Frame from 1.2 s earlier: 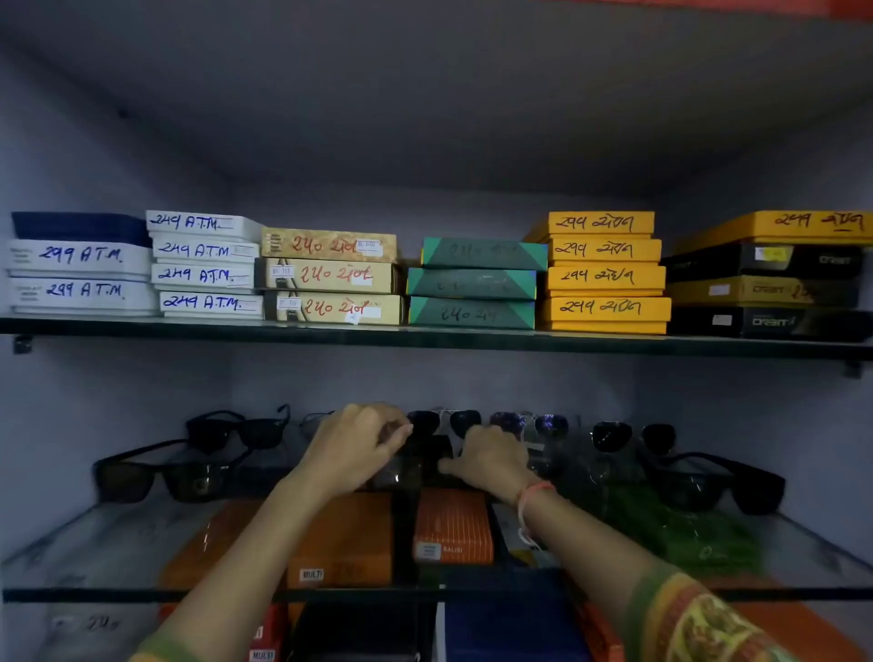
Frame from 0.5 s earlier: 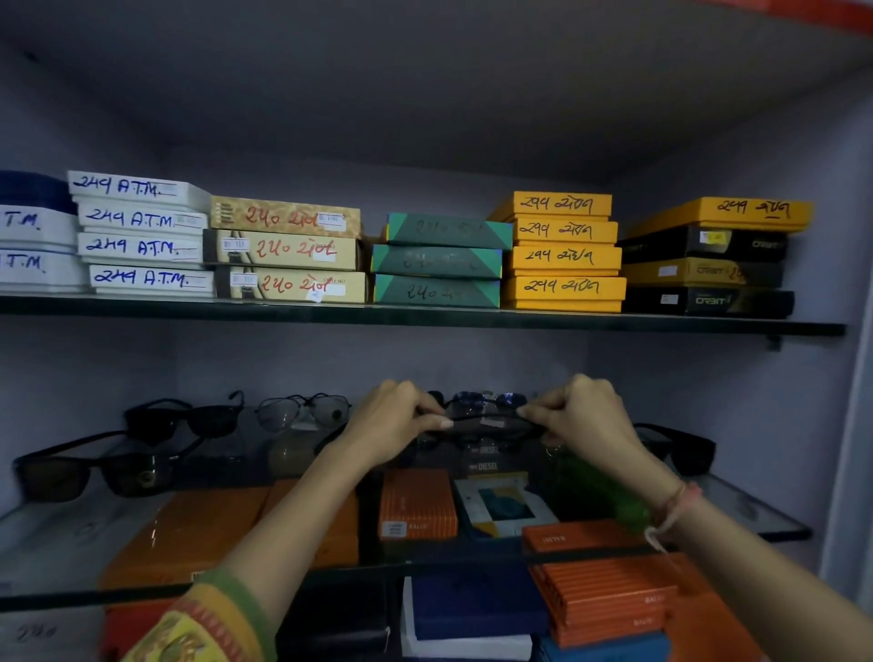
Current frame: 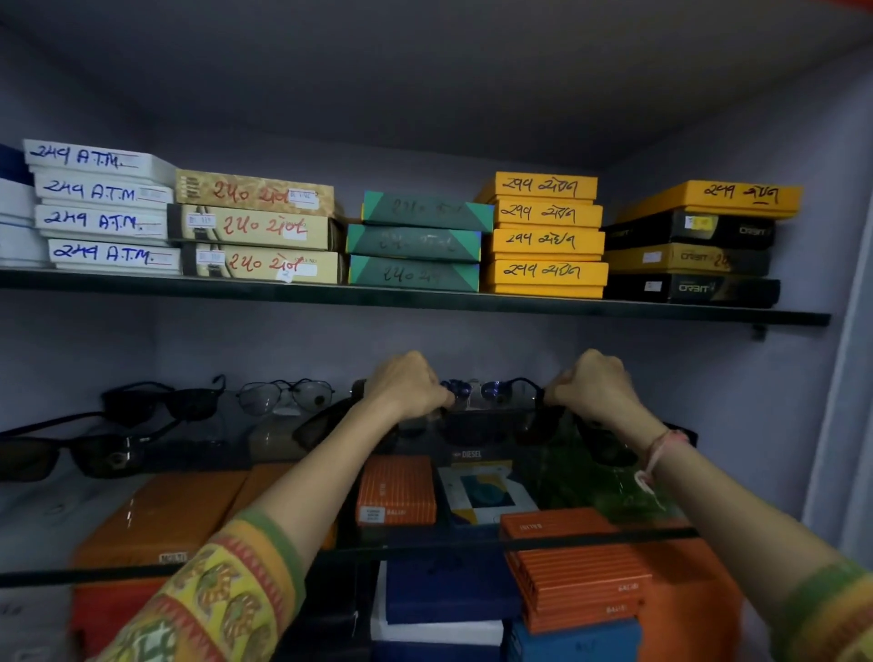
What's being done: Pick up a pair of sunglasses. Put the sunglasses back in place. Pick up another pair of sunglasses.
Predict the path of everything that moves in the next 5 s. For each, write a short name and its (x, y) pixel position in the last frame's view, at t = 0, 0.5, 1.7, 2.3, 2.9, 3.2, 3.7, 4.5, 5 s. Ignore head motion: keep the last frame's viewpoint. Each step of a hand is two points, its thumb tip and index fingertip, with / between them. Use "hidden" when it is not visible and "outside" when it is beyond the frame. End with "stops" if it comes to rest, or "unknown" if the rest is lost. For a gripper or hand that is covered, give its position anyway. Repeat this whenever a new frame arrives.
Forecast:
black sunglasses with gray lenses: (488, 424) (508, 441) hidden (489, 446) (489, 446) (489, 446) (489, 446) hidden hidden
dark sunglasses with brown lenses: (353, 426) (353, 426) (336, 430) (380, 408) (391, 436) (392, 445) (394, 443) (382, 444) (382, 444)
brown-tinted sunglasses: (322, 426) (322, 426) (322, 426) (322, 426) (322, 426) (324, 423) (328, 419) (276, 408) (259, 409)
left hand: (448, 399)/(429, 412) (470, 418)/(458, 429) (309, 447)/(306, 432) (348, 398)/(334, 389) (345, 421)/(336, 419) (344, 426)/(337, 421) (329, 425)/(304, 413) (256, 406)/(246, 398) (217, 394)/(198, 398)
right hand: (544, 394)/(553, 396) (557, 414)/(577, 414) (360, 419)/(369, 418) (415, 380)/(429, 379) (441, 401)/(463, 402) (440, 413)/(454, 411) (435, 412)/(455, 401) (303, 399)/(315, 390) (301, 378)/(324, 375)

